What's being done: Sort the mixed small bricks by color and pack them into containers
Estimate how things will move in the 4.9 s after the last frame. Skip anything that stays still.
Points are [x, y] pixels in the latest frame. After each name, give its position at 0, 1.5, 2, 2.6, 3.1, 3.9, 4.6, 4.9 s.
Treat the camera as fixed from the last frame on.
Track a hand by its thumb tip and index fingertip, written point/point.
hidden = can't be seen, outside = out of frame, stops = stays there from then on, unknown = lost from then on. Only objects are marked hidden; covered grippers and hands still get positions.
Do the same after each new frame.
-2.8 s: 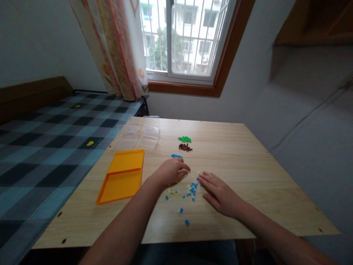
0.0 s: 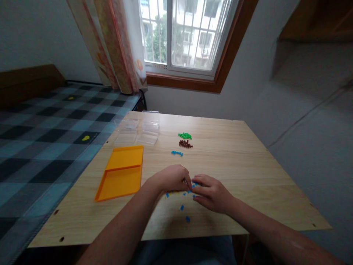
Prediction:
bunch of small blue bricks: [194, 187] [198, 168] [193, 165] [187, 157] stops
left hand: [187, 188]/[190, 190] [170, 153]/[172, 153] [167, 149]/[168, 148] [170, 158]/[169, 157] [177, 158]/[176, 160] [182, 158]/[177, 154] [178, 214]/[181, 214] [178, 210]/[178, 214]
right hand: [195, 199]/[191, 192] [205, 162]/[203, 148] [186, 165]/[186, 148] [187, 155]/[191, 138] [184, 160]/[188, 144] [195, 165]/[192, 154] [190, 225]/[185, 211] [186, 220]/[182, 208]

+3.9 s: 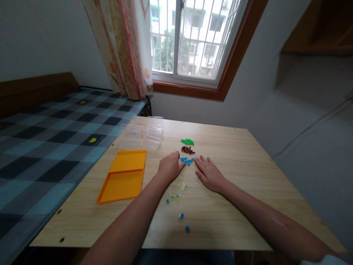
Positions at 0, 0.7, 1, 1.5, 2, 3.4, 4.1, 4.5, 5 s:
small blue brick: [188, 229] [188, 229] [188, 226] [197, 193] [193, 165] hidden hidden hidden hidden
small blue brick: [168, 202] hidden hidden hidden hidden [167, 204] [176, 164] [184, 159] hidden
left hand: [184, 164]/[179, 159] [178, 222]/[181, 222] [178, 217]/[178, 222] [176, 210]/[178, 214] [170, 205]/[174, 201] [165, 206]/[169, 202] [176, 165]/[178, 163] [183, 160]/[183, 158] [170, 201]/[173, 201]
right hand: [197, 172]/[194, 160] [189, 235]/[185, 219] [186, 229]/[182, 216] [199, 194]/[198, 195] [195, 168]/[194, 168] [195, 189]/[191, 190] [200, 174]/[193, 171] [194, 190]/[186, 191] [187, 200]/[179, 201]

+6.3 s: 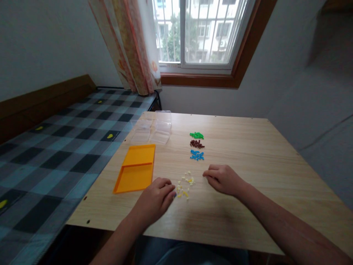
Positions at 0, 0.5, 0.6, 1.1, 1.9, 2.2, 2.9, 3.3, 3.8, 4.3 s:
left hand: [173, 192]/[176, 190] [170, 194]/[178, 197] [170, 194]/[177, 198] [171, 181]/[177, 181] [189, 168]/[194, 170] [189, 166]/[197, 165] [176, 178]/[182, 181] [179, 180]/[182, 184] [172, 173]/[179, 173] [179, 173]/[183, 175]
right hand: [209, 177]/[204, 178] [208, 169]/[202, 166] [209, 169]/[202, 166] [208, 168]/[202, 165] [201, 168]/[194, 163] [204, 168]/[197, 162] [192, 187]/[191, 186] [197, 177]/[197, 179] [200, 171]/[197, 172] [197, 167]/[196, 168]

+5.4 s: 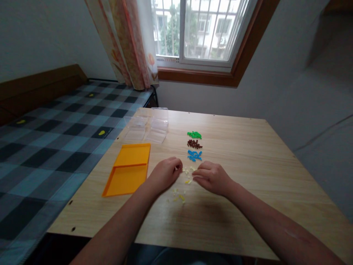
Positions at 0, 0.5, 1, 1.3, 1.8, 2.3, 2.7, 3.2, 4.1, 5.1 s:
left hand: [179, 170]/[181, 171] [180, 178]/[177, 177] [182, 177]/[176, 179] [176, 180]/[169, 182] [173, 187]/[167, 186] [170, 186]/[172, 189] [168, 186]/[172, 189] [171, 188]/[172, 190] [176, 191]/[172, 186] [176, 188]/[172, 183]
right hand: [194, 178]/[193, 177] [194, 181]/[193, 181] [197, 174]/[191, 172] [197, 178]/[194, 178] [193, 185]/[189, 183] [191, 183]/[189, 182] [189, 184]/[189, 185] [192, 183]/[193, 185] [193, 196]/[187, 194] [186, 197]/[180, 196]

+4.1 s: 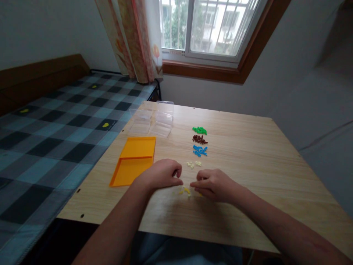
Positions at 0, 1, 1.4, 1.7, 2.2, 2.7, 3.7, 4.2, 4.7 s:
left hand: [181, 184]/[177, 179] [182, 181]/[177, 176] [177, 186]/[177, 178] [172, 180]/[173, 177] [182, 175]/[174, 176] [173, 193]/[170, 183] [149, 223]/[153, 220] [172, 179]/[173, 185] [184, 167]/[187, 160]
right hand: [197, 189]/[192, 187] [191, 190]/[185, 189] [200, 183]/[196, 185] [202, 174]/[197, 172] [203, 188]/[198, 189] [197, 201]/[190, 200] [202, 197]/[195, 196] [201, 187]/[195, 187] [206, 169]/[203, 163]

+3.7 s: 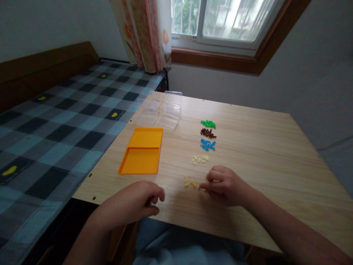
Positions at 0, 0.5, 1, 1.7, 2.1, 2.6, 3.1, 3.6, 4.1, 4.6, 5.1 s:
bunch of small yellow bricks: [190, 184] [190, 184] [190, 184] [190, 184] [190, 184] [196, 180] [198, 178] stops
left hand: [154, 210]/[158, 208] [178, 171]/[179, 176] [190, 159]/[193, 153] [189, 163]/[191, 158] [183, 185]/[188, 178] [190, 173]/[194, 172] [194, 180]/[195, 173] [186, 174]/[189, 174] [184, 157]/[184, 162] [144, 140]/[145, 139] [141, 148]/[142, 149]
right hand: [208, 190]/[201, 189] [207, 181]/[201, 180] [213, 163]/[210, 157] [217, 176]/[212, 170] [208, 188]/[204, 185] [207, 178]/[202, 176] [203, 181]/[199, 176] [210, 177]/[207, 177] [224, 170]/[220, 172] [237, 162]/[232, 163] [225, 173]/[220, 174]

